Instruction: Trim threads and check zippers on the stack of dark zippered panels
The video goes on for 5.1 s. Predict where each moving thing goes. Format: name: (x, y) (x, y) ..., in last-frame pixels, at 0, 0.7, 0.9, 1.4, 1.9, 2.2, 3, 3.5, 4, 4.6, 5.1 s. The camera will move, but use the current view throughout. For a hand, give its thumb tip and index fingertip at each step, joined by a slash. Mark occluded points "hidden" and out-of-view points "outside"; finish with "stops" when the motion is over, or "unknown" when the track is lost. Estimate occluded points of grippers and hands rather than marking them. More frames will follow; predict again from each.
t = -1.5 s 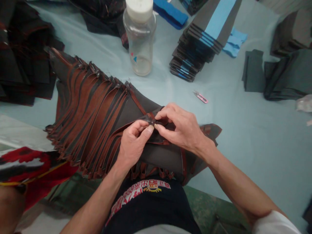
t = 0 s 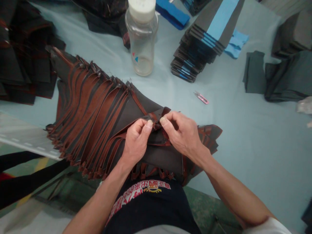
dark zippered panel with brown trim: (158, 143) (152, 141) (151, 139) (152, 137) (154, 142) (143, 143) hidden hidden hidden hidden hidden
dark zippered panel with brown trim: (138, 105) (138, 105) (138, 105) (138, 105) (138, 105) (135, 115) (140, 133) (144, 138) (148, 142) (152, 144) (153, 145)
left hand: (151, 121)/(150, 132) (151, 125)/(151, 137) (151, 124)/(151, 137) (146, 118)/(148, 133) (164, 141)/(165, 134) (130, 124)/(133, 119) (124, 114)/(126, 111) (114, 98)/(119, 88) (143, 127)/(148, 126) (152, 135)/(151, 132) (154, 136)/(155, 132)
right hand: (160, 119)/(162, 126) (155, 126)/(161, 135) (156, 126)/(161, 136) (156, 119)/(161, 131) (147, 92)/(144, 92) (135, 101)/(133, 94) (141, 117)/(141, 119) (145, 122)/(146, 127) (149, 127)/(147, 128) (149, 121)/(160, 133) (148, 124)/(160, 135)

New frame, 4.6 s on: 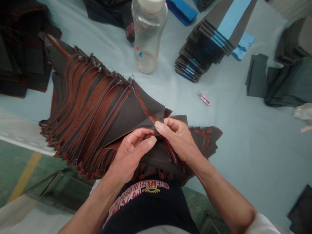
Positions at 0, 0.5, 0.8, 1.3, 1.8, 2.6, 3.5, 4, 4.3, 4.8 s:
dark zippered panel with brown trim: (157, 146) (157, 148) (157, 148) (156, 146) (158, 147) (160, 149) (157, 147) (154, 145) (151, 142) (151, 147)
left hand: (158, 138)/(155, 134) (160, 138)/(160, 134) (160, 139)/(160, 133) (158, 137)/(157, 132) (162, 141)/(157, 137) (160, 141)/(160, 142) (155, 133)/(156, 136) (152, 128)/(150, 139) (149, 129)/(147, 142) (165, 157)/(167, 144)
right hand: (155, 122)/(165, 135) (154, 125)/(164, 137) (153, 125)/(164, 136) (154, 122)/(161, 134) (162, 139)/(157, 137) (162, 133)/(162, 133) (157, 130)/(162, 138) (157, 126)/(158, 135) (156, 129)/(157, 140) (141, 96)/(141, 91)

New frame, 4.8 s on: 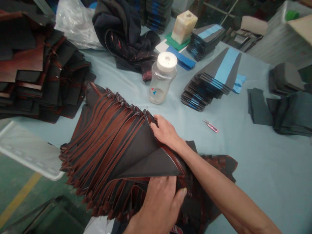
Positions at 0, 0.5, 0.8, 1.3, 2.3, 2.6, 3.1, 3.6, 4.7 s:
dark zippered panel with brown trim: (149, 139) (148, 139) (151, 140) (159, 162) (169, 174) (171, 178) (175, 183) (175, 188) (181, 191)
left hand: (181, 192)/(182, 175) (143, 132)/(143, 127) (147, 132)/(146, 132) (153, 139)/(153, 142) (159, 154)/(159, 162) (173, 166)/(172, 163) (176, 176)/(177, 187) (176, 182)/(176, 179) (177, 182)/(174, 182)
right hand: (154, 124)/(154, 119) (157, 126)/(156, 125) (158, 127)/(156, 125) (166, 147)/(155, 141) (173, 157)/(172, 161) (175, 165)/(173, 163) (167, 163)/(167, 168) (165, 166)/(167, 170) (181, 171)/(185, 177)

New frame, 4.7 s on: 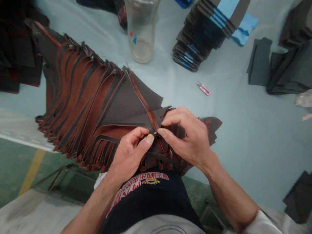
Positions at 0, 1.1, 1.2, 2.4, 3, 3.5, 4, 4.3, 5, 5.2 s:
dark zippered panel with brown trim: (154, 140) (152, 139) (152, 139) (147, 135) (146, 132) (142, 138) (138, 141) hidden hidden hidden
dark zippered panel with brown trim: (136, 95) (136, 95) (136, 95) (136, 95) (136, 95) (136, 95) (132, 110) (134, 119) (140, 124) (141, 125)
left hand: (155, 136)/(154, 138) (155, 136)/(152, 139) (155, 136)/(153, 138) (145, 125)/(143, 139) (148, 124)/(143, 135) (154, 148)/(156, 151) (129, 125)/(131, 133) (117, 93)/(115, 80) (137, 124)/(140, 124) (137, 129)/(140, 130)
right hand: (158, 126)/(163, 131) (156, 133)/(158, 134) (155, 132)/(158, 133) (151, 127)/(154, 136) (156, 122)/(156, 135) (137, 83)/(131, 76) (139, 83)/(139, 85) (138, 98)/(138, 100) (144, 131)/(147, 130) (143, 118)/(148, 128)

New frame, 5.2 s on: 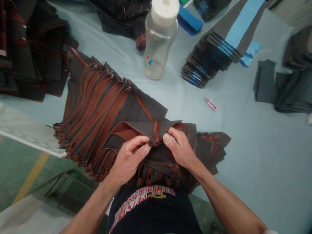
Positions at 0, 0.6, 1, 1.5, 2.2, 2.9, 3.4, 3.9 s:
dark zippered panel with brown trim: (155, 139) (156, 143) (158, 143) (155, 143) stops
left hand: (151, 143)/(153, 143) (155, 150)/(159, 149) (157, 150)/(157, 149) (162, 151)/(157, 149) (153, 150)/(153, 151) (153, 151)/(154, 152) (154, 149)/(154, 152) (158, 147)/(155, 152)
right hand: (160, 134)/(161, 142) (149, 137)/(155, 143) (150, 136)/(156, 142) (155, 147)/(163, 147) (155, 143)/(165, 152) (154, 146)/(161, 154) (153, 145)/(161, 153) (153, 140)/(162, 151)

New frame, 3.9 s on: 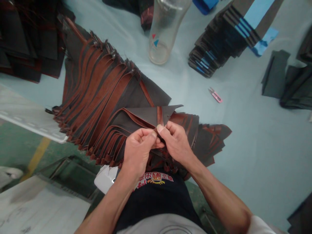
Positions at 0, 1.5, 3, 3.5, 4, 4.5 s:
dark zippered panel with brown trim: (158, 126) (162, 124) (153, 124) (155, 122) (143, 124) (145, 137)
dark zippered panel with brown trim: (147, 94) (147, 94) (147, 94) (147, 94) (141, 100) (143, 111)
left hand: (160, 132)/(156, 137) (155, 128)/(157, 125) (155, 121)/(155, 133) (164, 119)/(156, 131) (161, 120)/(151, 138) (127, 94)/(128, 91)
right hand: (156, 126)/(163, 137) (166, 115)/(169, 125) (159, 120)/(158, 124) (168, 116)/(167, 125) (143, 81)/(140, 77) (149, 98)/(143, 92)

